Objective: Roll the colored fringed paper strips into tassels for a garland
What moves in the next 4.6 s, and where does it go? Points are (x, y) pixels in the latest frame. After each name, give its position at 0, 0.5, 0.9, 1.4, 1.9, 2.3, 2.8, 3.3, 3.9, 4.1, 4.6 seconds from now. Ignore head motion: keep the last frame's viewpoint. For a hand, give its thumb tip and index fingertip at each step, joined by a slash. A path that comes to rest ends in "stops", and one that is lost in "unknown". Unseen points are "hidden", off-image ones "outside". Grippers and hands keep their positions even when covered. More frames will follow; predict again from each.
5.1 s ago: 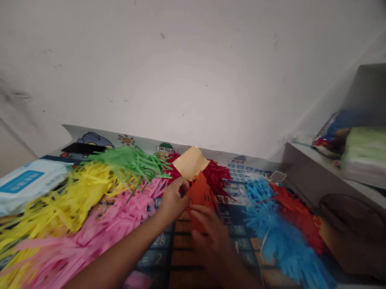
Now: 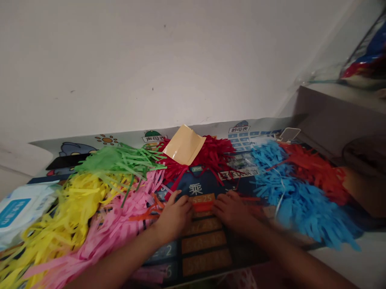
orange fringed paper strip: (203, 207) (202, 213) (201, 211) (201, 210) (201, 209) (204, 212) (204, 208) (210, 247) (197, 237) (191, 232) (197, 242)
left hand: (193, 214)/(193, 215) (190, 217)/(192, 219) (187, 213)/(187, 218) (194, 218)/(196, 220) (194, 213)/(198, 215) (191, 212)/(190, 215) (200, 212)/(202, 213) (207, 253)/(211, 243) (199, 230)/(204, 230) (189, 221)/(194, 228) (199, 223)/(203, 227)
right hand: (215, 212)/(213, 212) (212, 213)/(210, 213) (218, 205)/(221, 208) (209, 214)/(208, 214) (206, 211)/(205, 212) (216, 206)/(219, 209) (209, 209)/(210, 212) (210, 247)/(212, 247) (232, 192)/(230, 196) (251, 168)/(252, 169) (250, 173)/(252, 169)

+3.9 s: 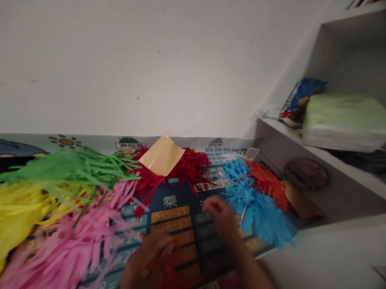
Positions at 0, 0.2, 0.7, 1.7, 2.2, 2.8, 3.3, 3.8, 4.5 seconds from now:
orange fringed paper strip: (169, 250) (162, 246) (167, 258) (162, 268) (160, 270) (154, 242) (159, 232) (150, 243) (153, 240)
left hand: (172, 242)/(176, 242) (161, 233)/(166, 243) (171, 236)/(175, 241) (167, 245)/(171, 249) (172, 244)/(177, 248) (171, 208)/(174, 209) (168, 212)/(174, 210) (170, 209)/(171, 214) (170, 208)/(170, 208)
right hand: (205, 202)/(203, 206) (223, 180)/(224, 181) (222, 184)/(223, 181) (178, 245)/(177, 243) (179, 243)/(179, 244) (175, 207)/(174, 205) (174, 209)/(168, 208) (172, 210)/(167, 209) (177, 206)/(175, 208)

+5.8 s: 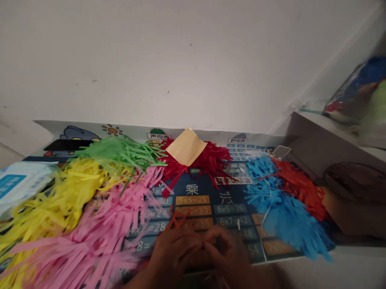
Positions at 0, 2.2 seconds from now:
white twist tie: (265, 217) (270, 209)
right hand: (208, 242)/(206, 245) (284, 182)/(281, 183)

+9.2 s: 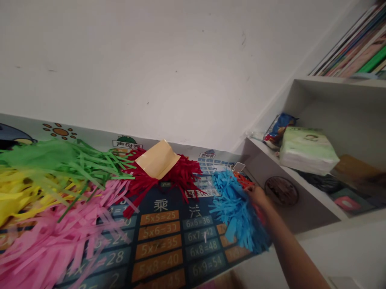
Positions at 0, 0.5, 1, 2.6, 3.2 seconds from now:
blue fringed paper strip: (249, 207) (253, 192) (232, 170) (174, 255) (168, 242)
right hand: (242, 189)/(244, 191) (258, 172)/(260, 173) (209, 174)/(209, 178) (233, 227)/(227, 218) (184, 236)/(185, 243)

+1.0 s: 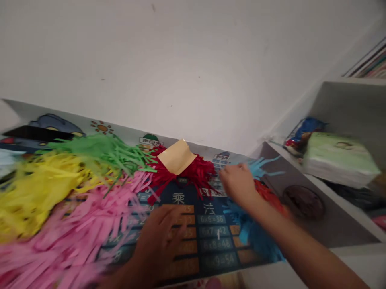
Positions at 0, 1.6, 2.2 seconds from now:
blue fringed paper strip: (249, 170) (188, 244) (184, 231)
left hand: (185, 221)/(187, 202) (179, 255)/(187, 242) (172, 225)/(171, 229)
right hand: (224, 173)/(224, 177) (246, 227)/(240, 218) (198, 228)/(198, 235)

